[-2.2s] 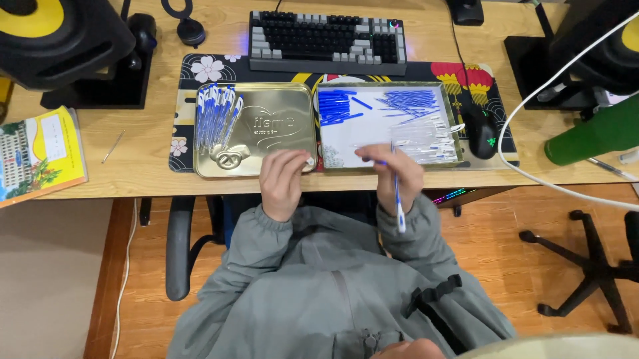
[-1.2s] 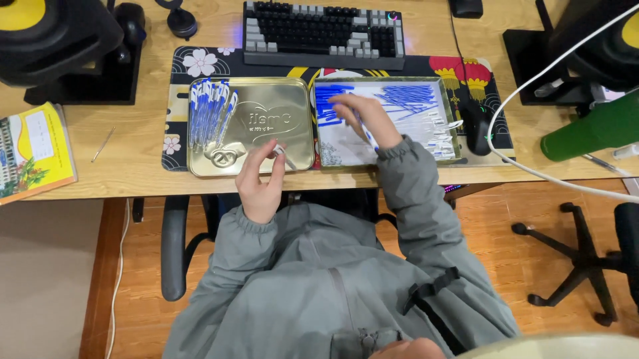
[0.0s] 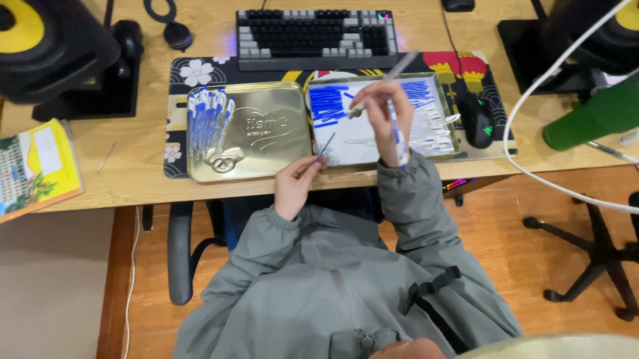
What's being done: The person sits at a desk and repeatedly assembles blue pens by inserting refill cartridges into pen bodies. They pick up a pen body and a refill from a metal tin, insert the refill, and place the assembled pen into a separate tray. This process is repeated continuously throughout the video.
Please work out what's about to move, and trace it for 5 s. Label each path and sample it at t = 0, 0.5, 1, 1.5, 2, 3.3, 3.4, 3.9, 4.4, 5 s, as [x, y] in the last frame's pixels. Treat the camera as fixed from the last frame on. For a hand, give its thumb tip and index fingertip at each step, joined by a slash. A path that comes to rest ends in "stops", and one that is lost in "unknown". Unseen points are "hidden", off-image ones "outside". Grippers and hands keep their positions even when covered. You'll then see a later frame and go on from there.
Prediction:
blue and white retractable pen: [395, 130] [368, 139] [348, 161] [348, 173] [396, 132] [454, 130] [443, 139] [429, 234] [430, 301] [366, 187]
clear pen body with white clip: [384, 82] [339, 116] [325, 159] [320, 158] hidden hidden hidden hidden hidden hidden
thin blue ink refill: [326, 146] [318, 139] [260, 134] [277, 154] [371, 107] hidden hidden hidden hidden hidden
left hand: [319, 165]/[321, 156] [308, 159]/[310, 151] [275, 148]/[275, 143] [300, 158]/[292, 151] [306, 157]/[297, 142] [252, 134]/[245, 123] [253, 133]/[238, 116] [243, 134]/[240, 123] [237, 133]/[230, 119] [303, 157]/[306, 143]
right hand: [363, 95]/[362, 96] [329, 118]/[328, 116] [328, 161]/[326, 161] [316, 155]/[305, 145] [382, 111]/[375, 103] [437, 113]/[434, 107] [422, 124]/[419, 115] [399, 230]/[381, 228] [411, 315]/[420, 330] [341, 162]/[313, 157]

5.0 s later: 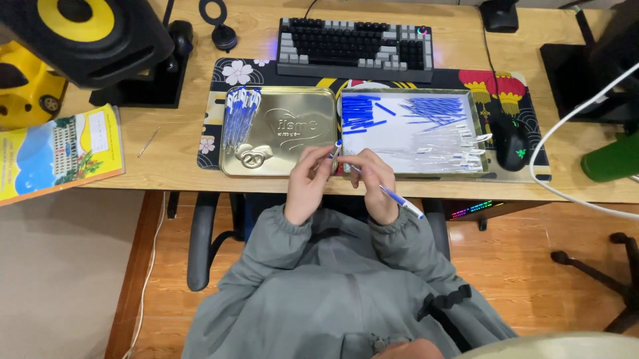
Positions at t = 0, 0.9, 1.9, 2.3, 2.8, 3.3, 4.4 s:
blue and white retractable pen: [389, 193] [362, 191] [370, 195] [418, 182] [387, 135] [368, 117] [384, 151]
clear pen body with white clip: [334, 154] [313, 155] [335, 167] [336, 164] [306, 147] [298, 142] [369, 111]
short blue pen plunger: hidden hidden [347, 170] [397, 154] [374, 119] [359, 101] hidden
left hand: [330, 159]/[334, 145] [316, 158]/[310, 145] [337, 164]/[337, 154] [327, 162]/[336, 153] [301, 151]/[307, 139] [298, 150]/[295, 132] [343, 167]/[342, 160]
right hand: [367, 166]/[340, 159] [331, 164]/[328, 156] [343, 170]/[341, 162] [389, 153]/[390, 150] [373, 120]/[375, 118] [355, 106]/[358, 101] [359, 112]/[357, 114]

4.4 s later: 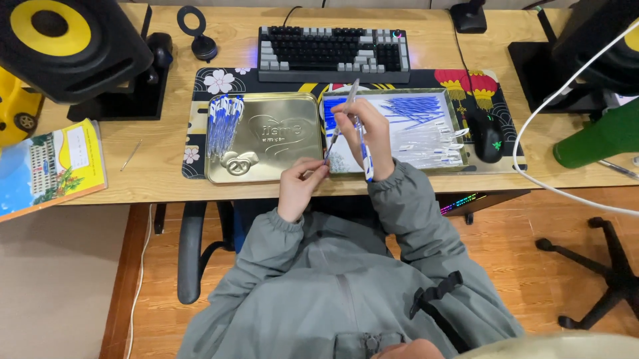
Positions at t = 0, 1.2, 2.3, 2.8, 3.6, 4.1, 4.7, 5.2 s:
blue and white retractable pen: [363, 148] [391, 136] [366, 162] [418, 149] [392, 154] [443, 136] [460, 172] [427, 180]
clear pen body with white clip: [345, 110] [356, 110] [357, 155] [403, 143] hidden hidden hidden hidden
thin blue ink refill: [329, 152] [329, 146] [306, 130] [306, 130] [345, 131] [418, 125] hidden hidden
left hand: [327, 168]/[325, 160] [324, 165]/[323, 158] [305, 155]/[307, 150] [306, 155]/[308, 150] [351, 160]/[352, 149] [309, 152]/[316, 148] [247, 128]/[242, 119] [240, 130]/[242, 130]
right hand: [336, 112]/[335, 113] [348, 118]/[356, 124] [359, 160]/[357, 151] [404, 152]/[405, 146] [353, 137]/[349, 131] [426, 125]/[422, 121] [436, 159]/[436, 150] [399, 166]/[394, 159]

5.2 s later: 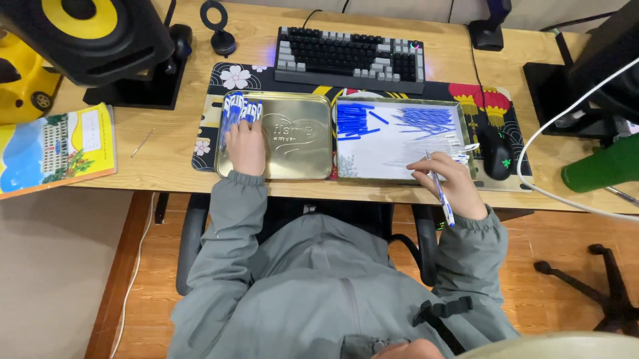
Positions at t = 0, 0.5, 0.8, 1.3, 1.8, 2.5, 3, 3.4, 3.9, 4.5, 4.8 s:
blue and white retractable pen: [440, 191] [403, 191] [394, 201] [389, 202] [387, 201] [391, 197] [395, 196] [397, 195] [400, 191] [372, 206] [375, 207]
clear pen body with white clip: hidden [345, 165] [353, 180] [353, 179] [353, 180] [338, 173] [337, 178] [338, 175] [334, 171] stops
left hand: [255, 127]/[257, 127] [319, 176]/[337, 163] [349, 187]/[359, 173] [352, 186]/[354, 175] [350, 186]/[353, 176] [331, 170]/[329, 157] [330, 175]/[321, 164] [327, 171]/[321, 161] [328, 172]/[322, 159] [330, 174]/[323, 163] [332, 174]/[326, 165]
right hand: [413, 176]/[409, 168] [379, 170]/[373, 153] [363, 179]/[363, 173] [361, 178]/[358, 168] [357, 180]/[355, 171] [370, 171]/[370, 156] [371, 169]/[366, 161] [367, 172]/[364, 166] [369, 170]/[356, 172] [344, 177]/[341, 174] [348, 179]/[342, 176]

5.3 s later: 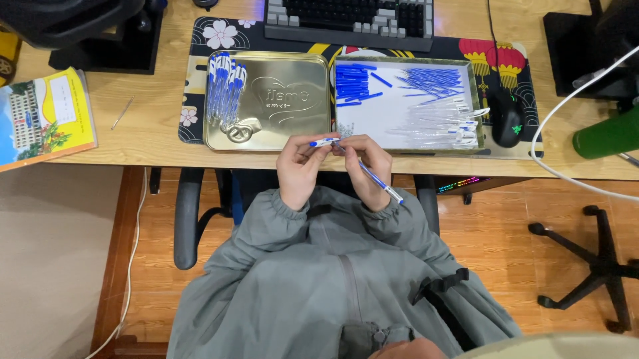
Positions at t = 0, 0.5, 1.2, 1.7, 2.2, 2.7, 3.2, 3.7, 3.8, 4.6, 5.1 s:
blue and white retractable pen: [377, 181] [377, 176] [374, 195] [379, 107] [374, 100] [360, 167] [379, 137] [400, 116] [380, 124] [376, 132] [379, 147]
clear pen body with white clip: [329, 143] [326, 142] [337, 150] [317, 132] [312, 130] [335, 139] [360, 97] [371, 77] [347, 103] [349, 132] [346, 131]
short blue pen plunger: hidden hidden [346, 162] [365, 89] hidden hidden hidden hidden hidden hidden hidden
thin blue ink refill: hidden hidden hidden hidden hidden hidden [343, 131] [335, 119] [335, 120] [313, 105] [333, 119]
left hand: [330, 146]/[323, 135] [330, 145]/[325, 138] [333, 146]/[340, 141] [315, 132]/[320, 123] [311, 132]/[313, 120] [313, 131]/[312, 133] [340, 147]/[342, 137] [329, 141]/[333, 132] [331, 140]/[334, 133] [315, 129]/[317, 119] [334, 142]/[333, 138]
right hand: [348, 145]/[340, 144] [343, 145]/[336, 144] [344, 177]/[344, 171] [364, 93]/[363, 89] [357, 88]/[360, 84] [326, 144]/[327, 134] [350, 98]/[355, 99] [364, 92]/[361, 86] [342, 109]/[345, 103] [356, 140]/[357, 140] [340, 134]/[331, 122]

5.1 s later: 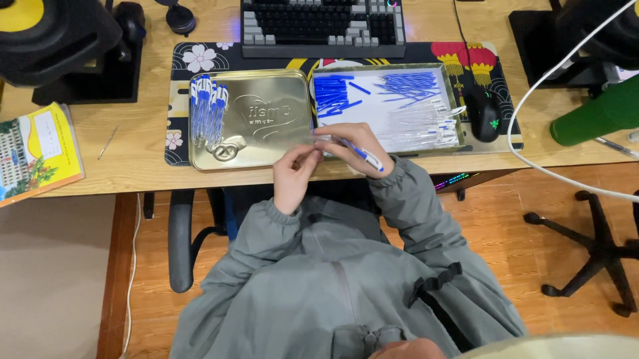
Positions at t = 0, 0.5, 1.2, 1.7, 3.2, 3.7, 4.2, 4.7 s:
blue and white retractable pen: [359, 153] [419, 79] [447, 133] [447, 142] [348, 187] [350, 188] [350, 189] [374, 180]
clear pen body with white clip: hidden hidden hidden hidden [294, 152] [295, 152] [298, 154] [320, 158]
left hand: [317, 152]/[316, 148] [298, 140]/[306, 136] [279, 132]/[286, 126] [245, 124]/[236, 114] [292, 156]/[283, 136] [293, 158]/[282, 138] [301, 158]/[293, 145] [323, 166]/[320, 148]
right hand: [321, 144]/[311, 133] [426, 74]/[414, 81] [432, 134]/[431, 127] [420, 134]/[419, 125] [314, 167]/[313, 159] [313, 164]/[312, 158] [318, 164]/[312, 159] [353, 158]/[339, 151]

